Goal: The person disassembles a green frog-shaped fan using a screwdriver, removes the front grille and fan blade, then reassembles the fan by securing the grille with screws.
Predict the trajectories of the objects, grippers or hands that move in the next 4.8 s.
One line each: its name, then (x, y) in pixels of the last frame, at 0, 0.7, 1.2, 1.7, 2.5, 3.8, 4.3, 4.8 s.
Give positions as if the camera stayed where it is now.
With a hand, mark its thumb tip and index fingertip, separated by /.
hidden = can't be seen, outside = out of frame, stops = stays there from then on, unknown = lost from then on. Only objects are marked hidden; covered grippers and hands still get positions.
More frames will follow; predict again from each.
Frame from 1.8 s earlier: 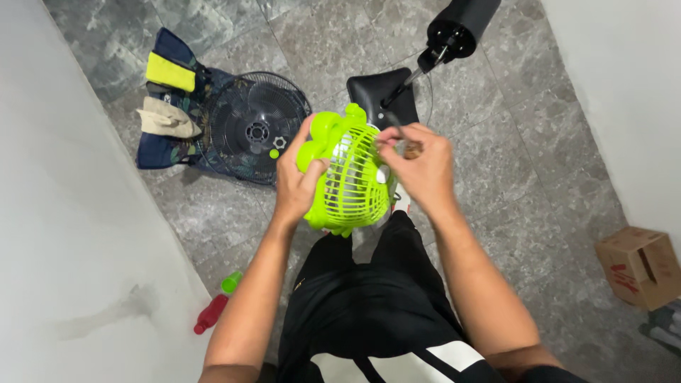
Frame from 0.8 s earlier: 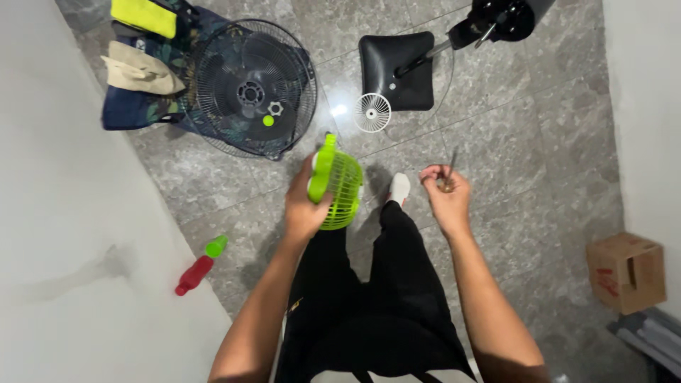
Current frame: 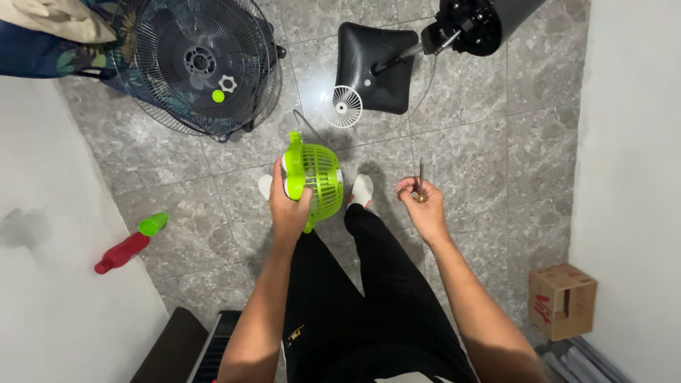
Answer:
green frog-shaped fan: (314, 182) (358, 216) (455, 302) outside outside (541, 353) (390, 293) (354, 249)
red-handled screwdriver: (420, 190) (443, 223) (513, 295) outside outside (637, 368) (521, 278) (441, 236)
left hand: (306, 190)/(283, 157) (346, 220)/(322, 177) (447, 303)/(437, 250) outside/(618, 376) outside (535, 359)/(525, 318) (387, 296)/(358, 265) (350, 257)/(325, 230)
right hand: (403, 191)/(400, 189) (422, 216)/(416, 215) (485, 286)/(486, 275) outside/(589, 379) outside (601, 354)/(602, 352) (490, 267)/(488, 253) (416, 229)/(416, 224)

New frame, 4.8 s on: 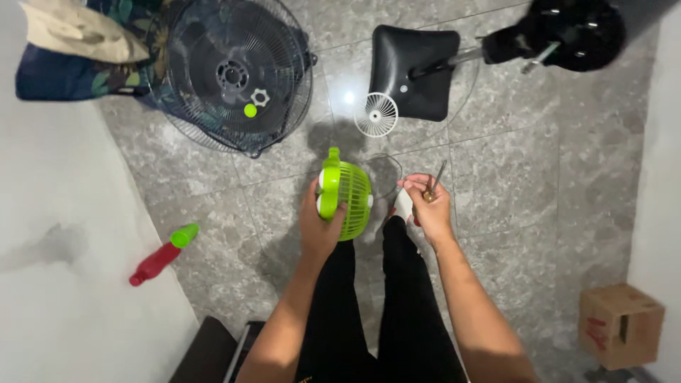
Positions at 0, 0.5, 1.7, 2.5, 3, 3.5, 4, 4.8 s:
green frog-shaped fan: (345, 198) (342, 154) (343, 134) (320, 187) (309, 282) (289, 297) (291, 302) (304, 297)
red-handled screwdriver: (431, 191) (420, 146) (419, 120) (326, 218) outside (337, 349) (348, 338) (347, 328)
left hand: (341, 205)/(318, 178) (340, 160)/(320, 143) (331, 133)/(324, 120) (268, 172)/(279, 147) (223, 278)/(245, 218) (262, 298)/(244, 243) (277, 307)/(237, 255) (295, 293)/(265, 240)
right hand: (407, 183)/(408, 179) (404, 144)/(405, 141) (410, 117)/(414, 113) (339, 230)/(326, 208) outside/(316, 382) (343, 354)/(320, 338) (342, 341)/(324, 317) (349, 334)/(349, 305)

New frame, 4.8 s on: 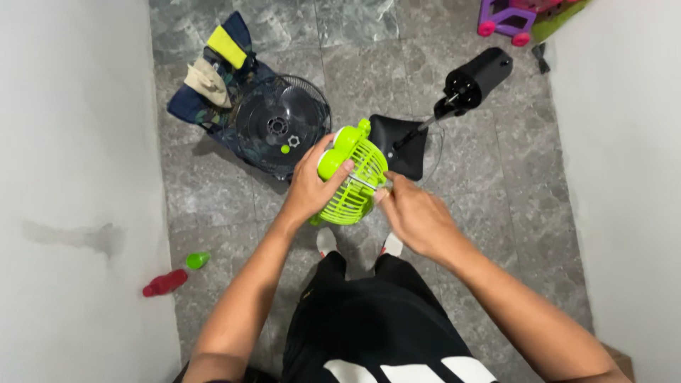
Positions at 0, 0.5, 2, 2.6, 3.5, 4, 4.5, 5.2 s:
green frog-shaped fan: (351, 177) (349, 170) (342, 206) (344, 240) (350, 241) (352, 242) (356, 249) (355, 250)
red-handled screwdriver: (379, 191) (377, 187) (363, 187) (355, 195) (365, 194) (373, 195) (350, 212) (342, 194)
left hand: (350, 160)/(335, 132) (349, 161)/(336, 133) (329, 161)/(342, 154) (326, 179)/(347, 187) (330, 183)/(351, 194) (332, 182)/(353, 194) stops
right hand: (381, 191)/(381, 174) (378, 193)/(379, 179) (373, 208)/(371, 187) (363, 200)/(374, 184) (384, 199)/(376, 185) (393, 199)/(379, 188) (344, 206)/(349, 202) (340, 202)/(344, 197)

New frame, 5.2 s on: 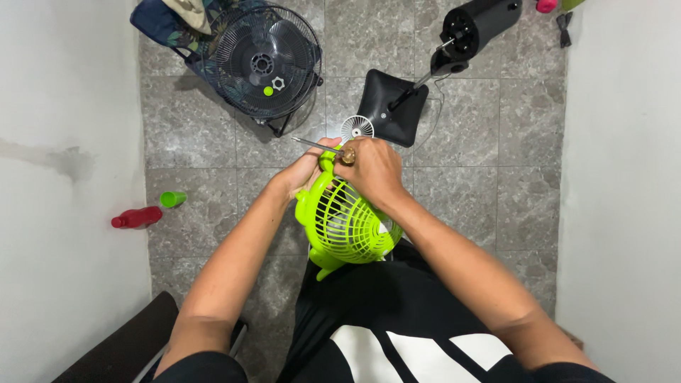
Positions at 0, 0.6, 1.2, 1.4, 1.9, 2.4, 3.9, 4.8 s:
green frog-shaped fan: (347, 216) (347, 213) (345, 215) (347, 210) (337, 185) (323, 173) (331, 201) (371, 196)
red-handled screwdriver: (342, 154) (346, 154) (343, 158) (371, 157) (413, 154) (392, 169) (402, 198) (451, 280)
left hand: (336, 139)/(350, 162) (342, 139)/(353, 165) (340, 140)/(350, 166) (333, 144)/(346, 152) (312, 147)/(318, 154) (306, 159)/(309, 160) (298, 156)/(305, 150) (323, 180)/(315, 111)
right hand: (338, 163)/(343, 158) (343, 162)/(351, 160) (340, 165)/(342, 157) (361, 162)/(363, 152) (401, 151)/(403, 155) (382, 164)/(385, 168) (385, 206)/(378, 189) (414, 246)/(432, 230)

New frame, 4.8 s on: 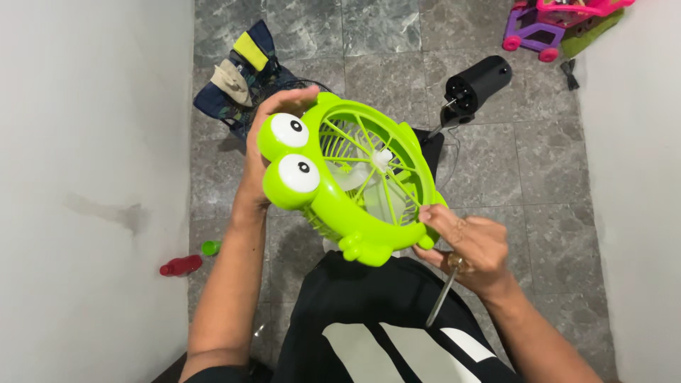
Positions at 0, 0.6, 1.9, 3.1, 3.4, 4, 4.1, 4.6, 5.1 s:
green frog-shaped fan: (356, 176) (359, 208) (342, 211) (343, 226) stops
red-handled screwdriver: (455, 268) (489, 242) (423, 198) (504, 185) (468, 173) (459, 168) (461, 178) (456, 168) (461, 164)
left hand: (305, 155)/(295, 94) (219, 103)/(308, 110) (335, 154)/(380, 158) (380, 170)/(371, 165) (379, 170)/(373, 166) stops
right hand: (414, 237)/(426, 211) (442, 251)/(438, 206) (406, 222)/(414, 217) (516, 188)/(519, 164) (524, 186)/(491, 155) (456, 172)/(471, 156) (490, 201)/(486, 157) (510, 154)/(463, 153) (530, 170)/(476, 143)

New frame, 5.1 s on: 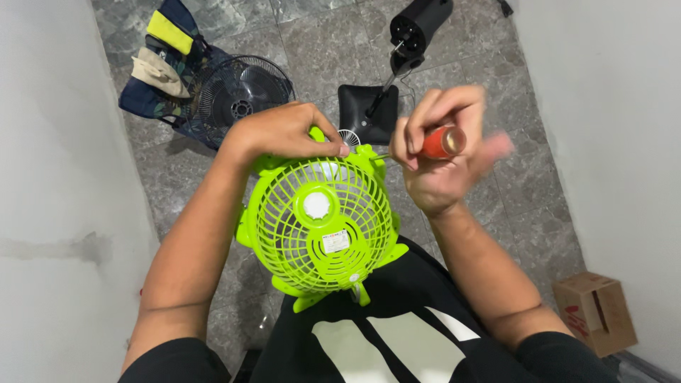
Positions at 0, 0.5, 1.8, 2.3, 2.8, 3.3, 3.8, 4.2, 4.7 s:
red-handled screwdriver: (428, 146) (417, 128) hidden (382, 156) hidden hidden hidden hidden hidden
right hand: (501, 140)/(439, 118) (443, 105)/(426, 97) (423, 151)/(389, 136) (444, 171)/(445, 159) (414, 162)/(393, 152) (394, 153)/(386, 143) (406, 146)/(404, 121) (390, 153)/(386, 136) (411, 157)/(416, 134)

